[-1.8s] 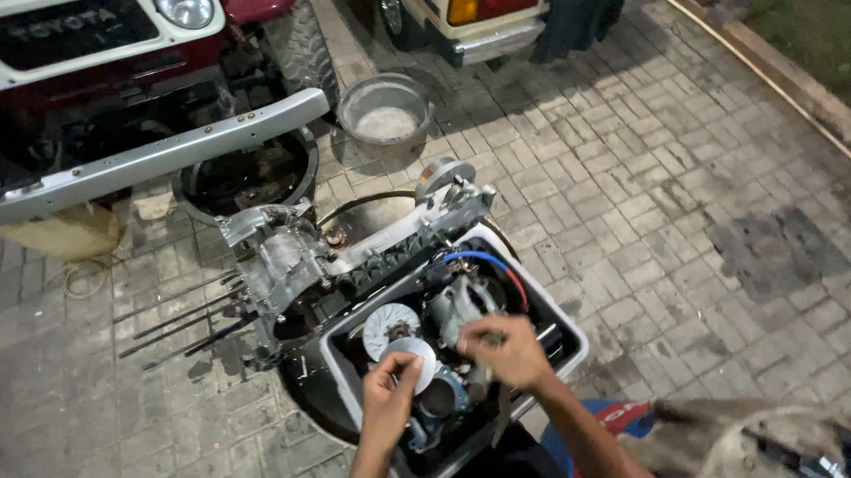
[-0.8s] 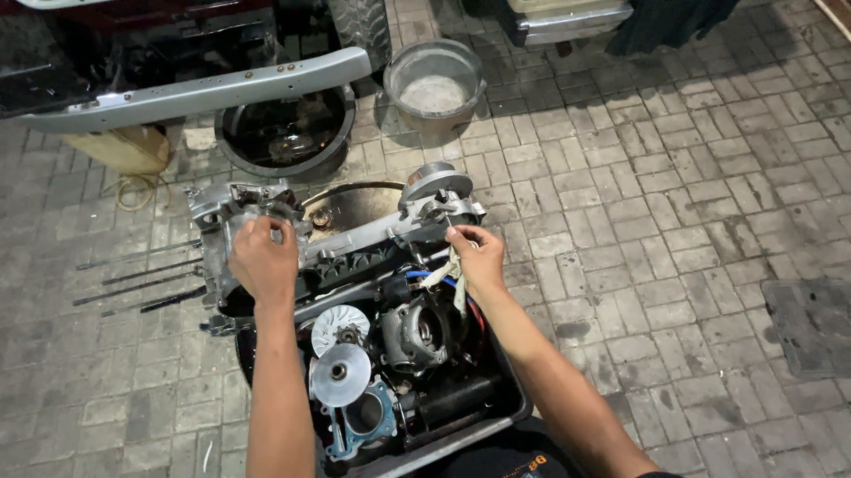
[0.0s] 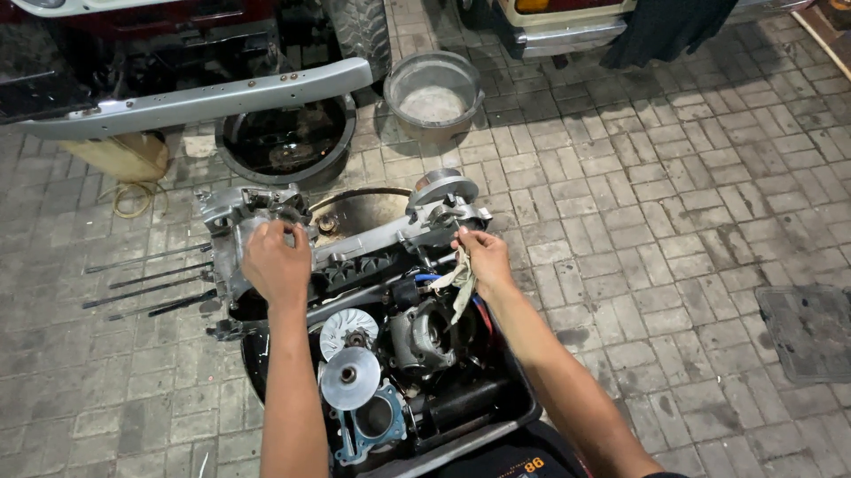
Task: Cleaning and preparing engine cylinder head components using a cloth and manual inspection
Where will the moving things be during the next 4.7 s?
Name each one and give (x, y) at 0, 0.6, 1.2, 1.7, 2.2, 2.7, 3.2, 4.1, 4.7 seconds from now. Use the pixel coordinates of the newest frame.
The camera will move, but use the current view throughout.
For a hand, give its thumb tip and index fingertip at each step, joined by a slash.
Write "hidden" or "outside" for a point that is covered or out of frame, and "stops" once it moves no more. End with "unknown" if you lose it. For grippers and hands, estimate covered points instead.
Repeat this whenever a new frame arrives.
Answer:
beige cleaning rag: (459, 278) (457, 283) (465, 285) (468, 282) (463, 286) (472, 271) (455, 254) (462, 351) (464, 373)
long steel bolts: hidden hidden (338, 284) (398, 320) (391, 343) (388, 350) (386, 352) hidden hidden
left hand: (297, 230)/(292, 237) (298, 226)/(294, 235) (285, 276)/(317, 244) (372, 304)/(392, 283) (372, 328)/(386, 314) (370, 330)/(384, 320) (368, 334)/(382, 324) (453, 326)/(445, 301) (451, 333)/(451, 330)
right hand: (460, 229)/(457, 235) (458, 224)/(447, 235) (454, 232)/(457, 235) (458, 225)/(456, 233) (466, 226)/(459, 239) (492, 260)/(502, 227) (460, 236)/(456, 249) (461, 316)/(451, 325) (451, 340)/(452, 324)

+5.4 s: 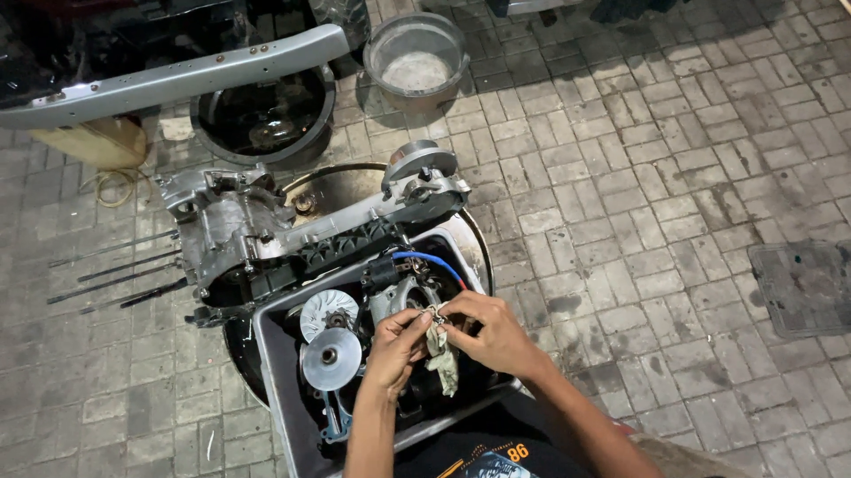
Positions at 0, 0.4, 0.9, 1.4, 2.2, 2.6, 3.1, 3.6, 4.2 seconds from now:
beige cleaning rag: (441, 353) (441, 359) (431, 362) (377, 358) (299, 395) (301, 394) (293, 389) (304, 386) (305, 386)
left hand: (430, 316)/(432, 323) (436, 317)/(430, 331) (414, 322)/(410, 327) (349, 350)/(345, 369) (268, 400)/(265, 411) (272, 393)/(267, 408) (267, 384)/(262, 397) (277, 379)/(272, 388) (276, 379)/(273, 389)
right hand: (439, 328)/(439, 316) (446, 329)/(446, 329) (418, 334)/(420, 325) (365, 321)/(361, 316) (309, 264)/(307, 267) (315, 261)/(312, 264) (313, 255)/(305, 265) (309, 259)/(311, 256) (306, 250)/(300, 260)

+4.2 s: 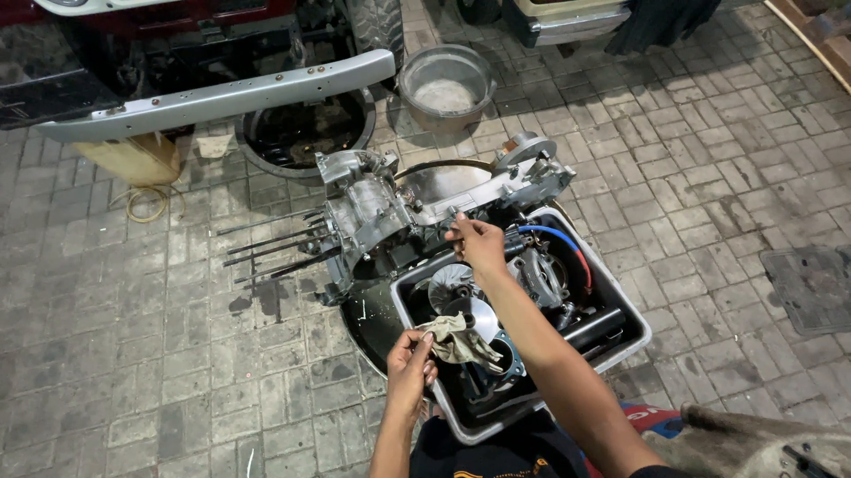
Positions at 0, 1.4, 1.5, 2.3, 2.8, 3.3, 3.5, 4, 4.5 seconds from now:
beige cleaning rag: (459, 341) (470, 281) (493, 286) (446, 319) stops
long steel bolts: hidden (495, 315) (487, 320) (431, 353) stops
left hand: (431, 335)/(426, 345) (472, 309)/(488, 288) (495, 308)/(495, 288) (446, 353)/(440, 357) stops
right hand: (458, 215)/(450, 225) (492, 334)/(487, 329) (517, 320)/(515, 321) (561, 184)/(560, 180) (559, 181)/(558, 177) (566, 170)/(555, 189) stops

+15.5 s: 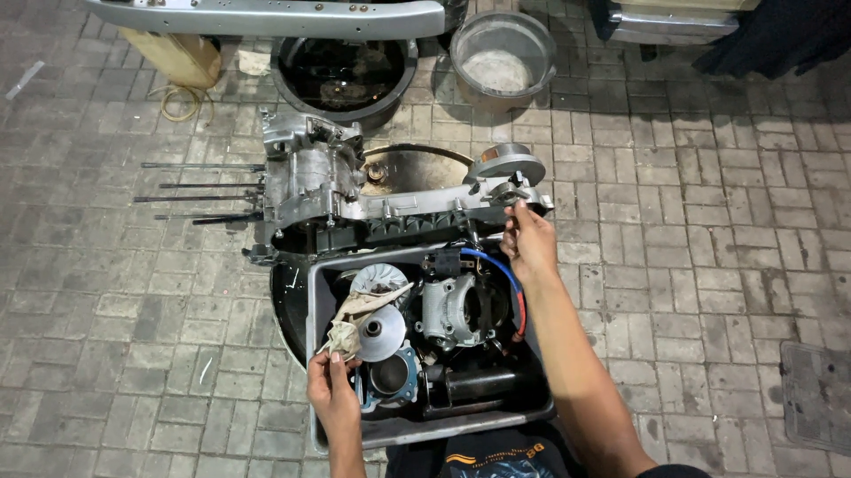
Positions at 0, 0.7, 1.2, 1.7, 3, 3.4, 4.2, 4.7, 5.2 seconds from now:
beige cleaning rag: (352, 320) (354, 321) (354, 320) (355, 321) (353, 323) (409, 335) (380, 375) (379, 376) (382, 391)
left hand: (334, 356)/(338, 353) (335, 355)/(340, 353) (336, 355)/(339, 354) (336, 356)/(341, 354) (336, 359)/(341, 355) (404, 360)/(412, 344) (334, 401)/(332, 387) (341, 385)/(345, 381) (345, 358)/(357, 375)
right hand: (519, 201)/(507, 211) (527, 199)/(507, 213) (532, 195)/(508, 211) (524, 198)/(511, 214) (524, 202)/(520, 213) (408, 351)/(395, 329) (443, 353)/(434, 347) (431, 285)/(448, 251) (435, 296)/(442, 271)

